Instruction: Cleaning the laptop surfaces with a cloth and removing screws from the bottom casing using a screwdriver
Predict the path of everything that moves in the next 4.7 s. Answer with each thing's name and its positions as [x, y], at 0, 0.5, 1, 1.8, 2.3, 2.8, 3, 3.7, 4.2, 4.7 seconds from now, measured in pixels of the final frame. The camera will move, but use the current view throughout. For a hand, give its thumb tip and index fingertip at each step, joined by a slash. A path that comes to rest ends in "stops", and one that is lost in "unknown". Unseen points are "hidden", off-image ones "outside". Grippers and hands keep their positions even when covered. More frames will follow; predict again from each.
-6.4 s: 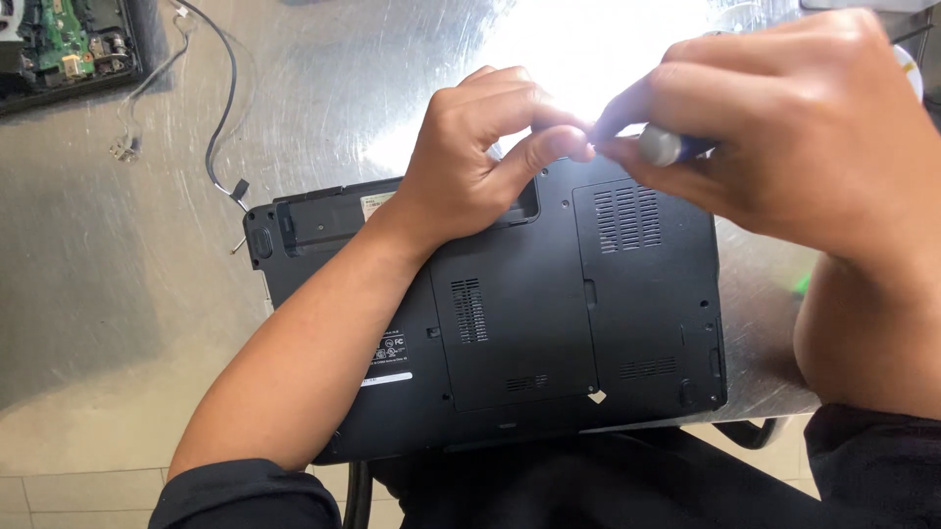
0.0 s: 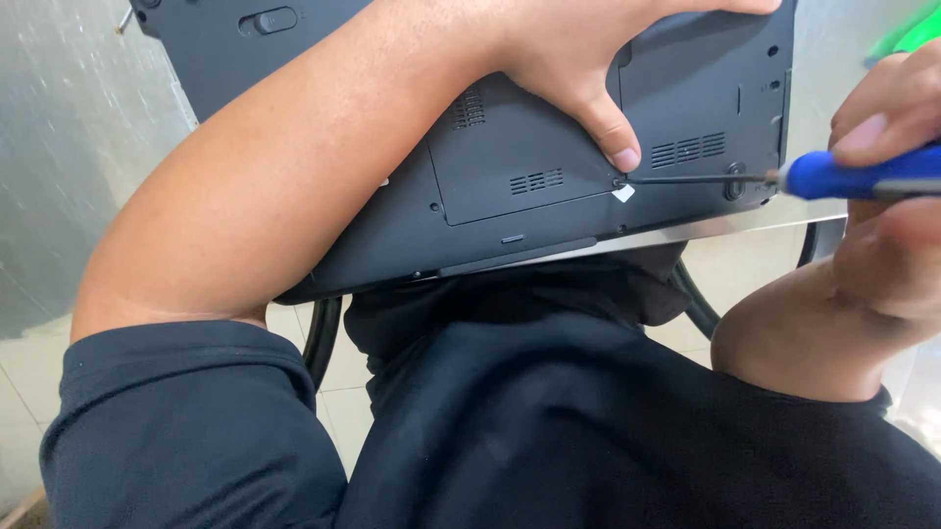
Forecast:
blue and grey screwdriver: [823, 175] [881, 217] [859, 147] [832, 141] [816, 100] [851, 130] [853, 130] [865, 105] outside outside
right hand: [920, 201]/[841, 122] outside outside/[908, 63] [901, 222]/outside [906, 231]/[856, 200] [924, 189]/outside [891, 160]/outside [828, 126]/[886, 90] outside outside

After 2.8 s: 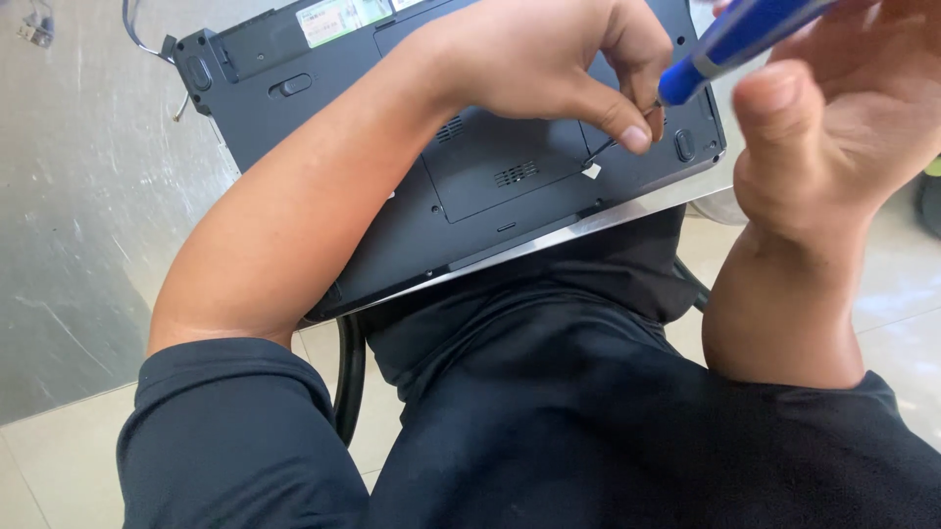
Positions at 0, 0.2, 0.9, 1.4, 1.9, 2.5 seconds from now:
blue and grey screwdriver: [713, 56] [716, 56] [724, 43] [820, 2] outside outside
left hand: [646, 154]/[649, 135] [643, 172]/[626, 121] [644, 132]/[640, 108] [589, 116]/[625, 63] [610, 92]/[608, 78] outside
right hand: [766, 73]/outside [731, 55]/outside [693, 54]/[736, 30] outside outside outside

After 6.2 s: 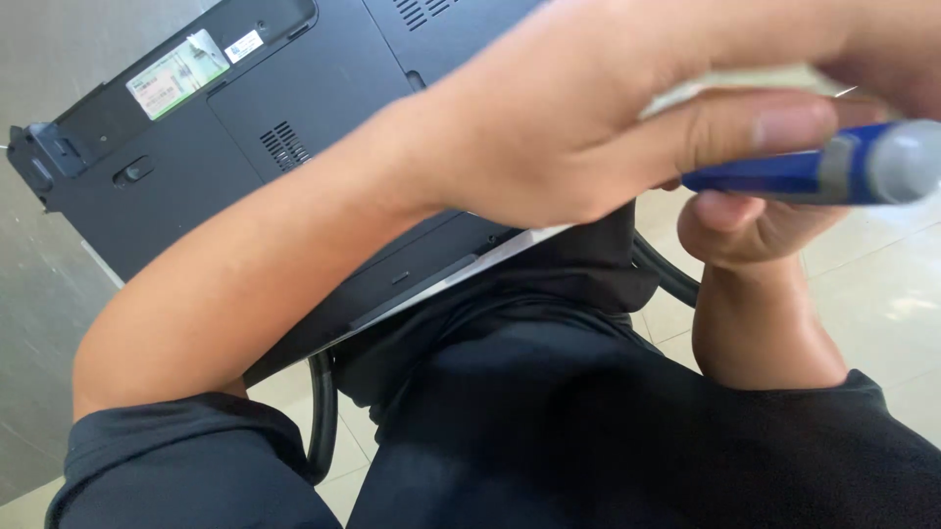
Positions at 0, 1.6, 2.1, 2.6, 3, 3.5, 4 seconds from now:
blue and grey screwdriver: [779, 170] [736, 55] [748, 123] [726, 75] [732, 67] [739, 105] [742, 89]
right hand: [734, 189]/[764, 113] [639, 136]/[658, 142] [643, 144]/[645, 154] [646, 146]/[637, 146] [641, 135]/[676, 104] [645, 150]/[643, 126] [654, 144]/[671, 123]

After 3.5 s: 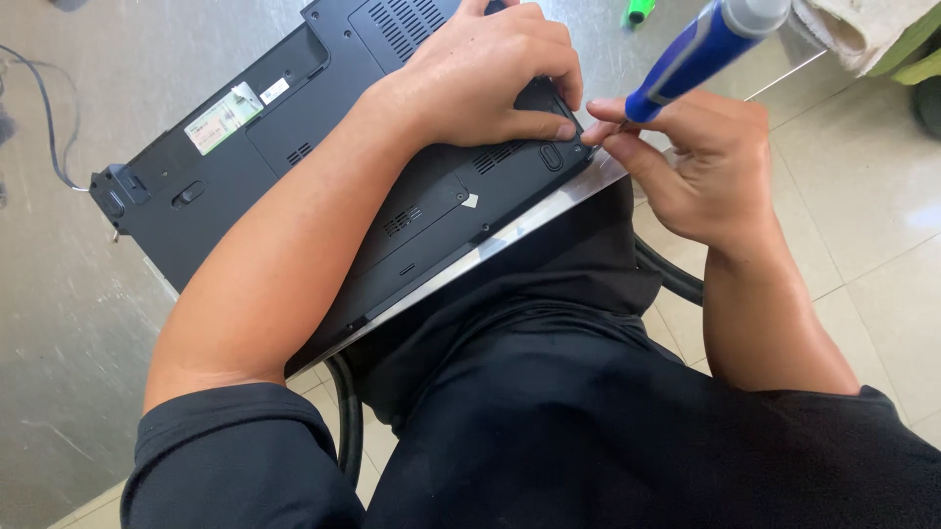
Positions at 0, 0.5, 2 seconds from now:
right hand: [604, 127]/[598, 106] [612, 122]/[621, 100] [605, 126]/[596, 129]

